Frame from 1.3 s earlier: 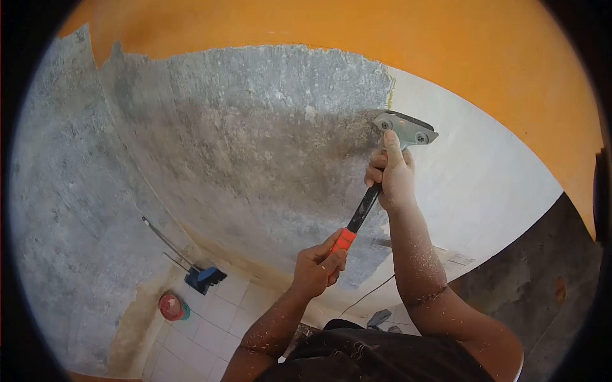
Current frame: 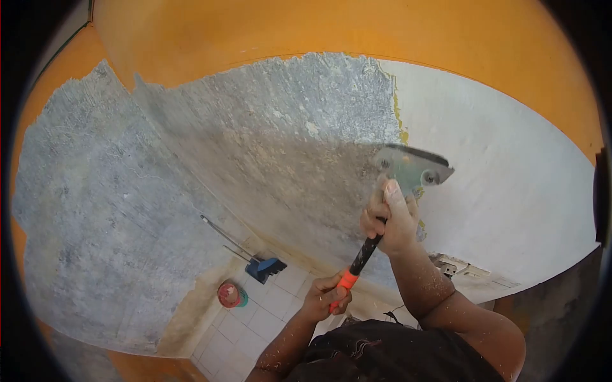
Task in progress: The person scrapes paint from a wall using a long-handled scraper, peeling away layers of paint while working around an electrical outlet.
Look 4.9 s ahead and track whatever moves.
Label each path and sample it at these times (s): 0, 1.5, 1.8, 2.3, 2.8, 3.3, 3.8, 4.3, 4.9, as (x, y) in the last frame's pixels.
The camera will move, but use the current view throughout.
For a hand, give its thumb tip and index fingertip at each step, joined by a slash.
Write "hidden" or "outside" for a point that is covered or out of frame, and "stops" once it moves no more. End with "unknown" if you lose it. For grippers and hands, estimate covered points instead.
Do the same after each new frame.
long-handled paint scraper with black and orange grip: (384, 220) (390, 217) (383, 218) (386, 203) (383, 212) (379, 226) (370, 215) (367, 221) (371, 214)
left hand: (341, 287)/(353, 280) (349, 324)/(332, 278) (343, 302)/(332, 278) (341, 295)/(331, 272) (330, 297)/(322, 278) (342, 301)/(335, 284) (333, 295)/(327, 277) (329, 299)/(326, 279) (328, 292)/(323, 274)
right hand: (391, 182)/(382, 194) (415, 174)/(399, 196) (408, 179)/(392, 199) (411, 160)/(392, 185) (410, 170)/(391, 189) (402, 183)/(388, 207) (391, 177)/(377, 202) (384, 182)/(371, 207) (389, 173)/(375, 200)

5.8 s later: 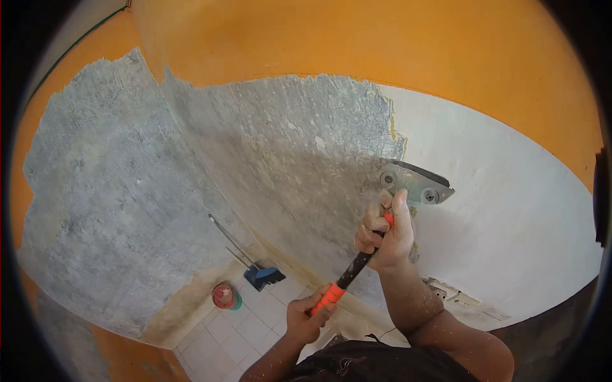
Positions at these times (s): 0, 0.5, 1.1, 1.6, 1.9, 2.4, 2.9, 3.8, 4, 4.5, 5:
long-handled paint scraper with black and orange grip: (381, 230) (379, 213) (376, 220) (367, 197) (370, 195) (369, 191) (364, 211) (357, 172) (362, 195) (346, 171) (359, 189)
left hand: (332, 305)/(329, 287) (326, 295)/(322, 276) (327, 299)/(324, 281) (308, 284)/(307, 263) (312, 284)/(311, 265) (309, 281)/(308, 259) (310, 290)/(311, 272) (294, 270)/(299, 253) (300, 281)/(305, 266) (284, 265)/(290, 250) (297, 274)/(302, 256)
right hand: (404, 189)/(389, 214) (408, 169)/(389, 197) (402, 171)/(385, 198) (400, 149)/(385, 183) (395, 145)/(381, 182) (398, 143)/(380, 177) (389, 162)/(376, 197) (395, 119)/(374, 160) (390, 147)/(375, 185) (375, 112)/(356, 137) (392, 137)/(372, 171)

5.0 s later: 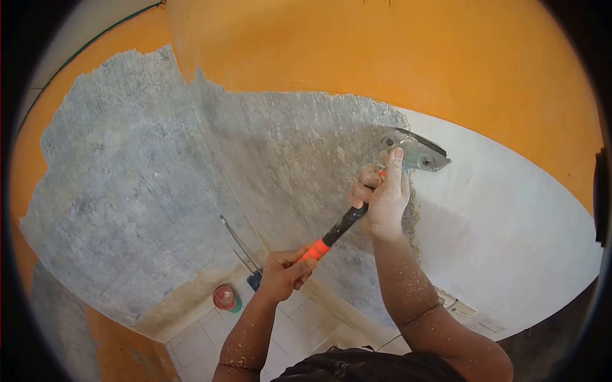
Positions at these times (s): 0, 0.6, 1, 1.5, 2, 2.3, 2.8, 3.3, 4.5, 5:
long-handled paint scraper with black and orange grip: (373, 189) (374, 179) (374, 180) (373, 173) (400, 252) (383, 278) (374, 271) (382, 266) (385, 263) (383, 269)
left hand: (313, 261)/(318, 248) (315, 254)/(319, 243) (316, 254)/(321, 241) (314, 249)/(322, 236) (348, 298)/(348, 293) (350, 317)/(346, 308) (344, 313)/(338, 314) (356, 304)/(354, 318) (363, 309)/(359, 313) (364, 315)/(361, 320)
right hand: (402, 148)/(384, 175) (403, 137)/(386, 164) (397, 136)/(385, 169) (396, 131)/(383, 159) (418, 228)/(404, 232) (387, 275)/(387, 257) (400, 258)/(378, 248) (408, 239)/(381, 252) stops

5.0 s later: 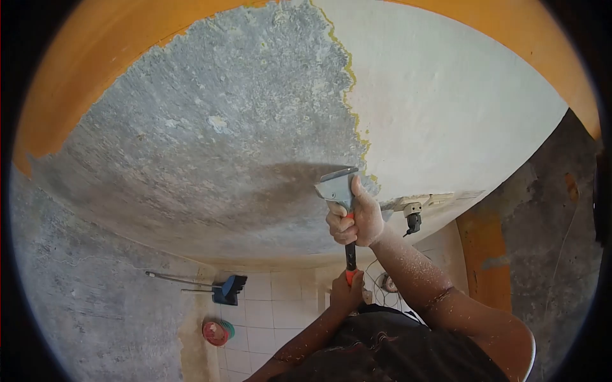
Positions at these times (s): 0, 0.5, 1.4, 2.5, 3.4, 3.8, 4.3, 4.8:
long-handled paint scraper with black and orange grip: (349, 220) (345, 213) (373, 219) (369, 249) (359, 221) (360, 227) (362, 228) (371, 249)
left hand: (360, 271)/(359, 275) (353, 264)/(355, 273) (372, 265)/(368, 275) (367, 286)/(360, 291) (366, 267)/(357, 279) (365, 272)/(358, 285) (369, 272)/(360, 281) (362, 290)/(353, 287)
right hand: (363, 173)/(349, 214) (361, 167)/(343, 208) (383, 184)/(378, 215) (368, 223)/(376, 240) (354, 189)/(369, 212) (353, 196)/(365, 219) (354, 192)/(368, 216) (371, 224)/(368, 237)

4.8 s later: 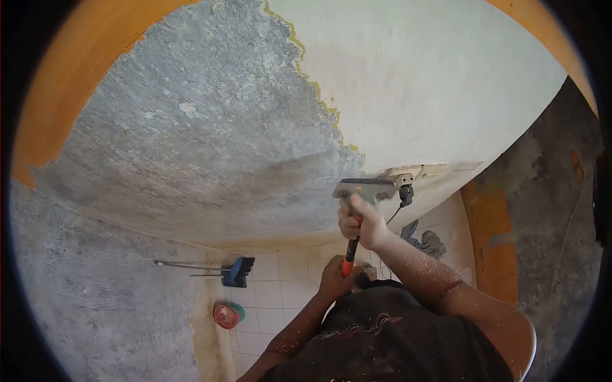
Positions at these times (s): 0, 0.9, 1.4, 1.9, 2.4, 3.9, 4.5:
long-handled paint scraper with black and orange grip: (359, 223) (345, 206) (342, 202) (342, 195) (343, 208) (336, 200) (337, 213)
left hand: (355, 265)/(346, 263) (351, 254)/(349, 264) (349, 250)/(348, 260) (346, 245)/(345, 254) (349, 253)/(347, 263) (341, 249)/(342, 262) (343, 256)/(342, 269)
right hand: (351, 196)/(350, 209) (350, 166)/(339, 192) (346, 161)/(336, 188) (346, 154)/(334, 182) (342, 165)/(333, 192) (340, 149)/(329, 181) (338, 164)/(332, 192)

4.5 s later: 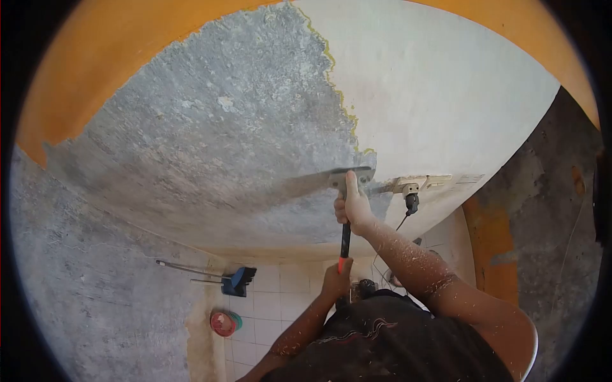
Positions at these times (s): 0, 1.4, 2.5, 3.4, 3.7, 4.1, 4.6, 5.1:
long-handled paint scraper with black and orange grip: (348, 216) (337, 208) (335, 206) (331, 192) (333, 188) (328, 185) (327, 165) (329, 168)
left hand: (350, 259)/(349, 273) (339, 254)/(341, 268) (335, 254)/(337, 268) (330, 246)/(328, 264) (329, 242)/(329, 259) (325, 240)/(327, 256) (322, 229)/(324, 249) (326, 229)/(326, 251)
right hand: (352, 169)/(345, 195) (339, 162)/(333, 191) (335, 155)/(332, 189) (341, 138)/(334, 172) (337, 136)/(333, 171) (329, 130)/(326, 167) (330, 99)/(328, 143) (330, 114)/(329, 154)

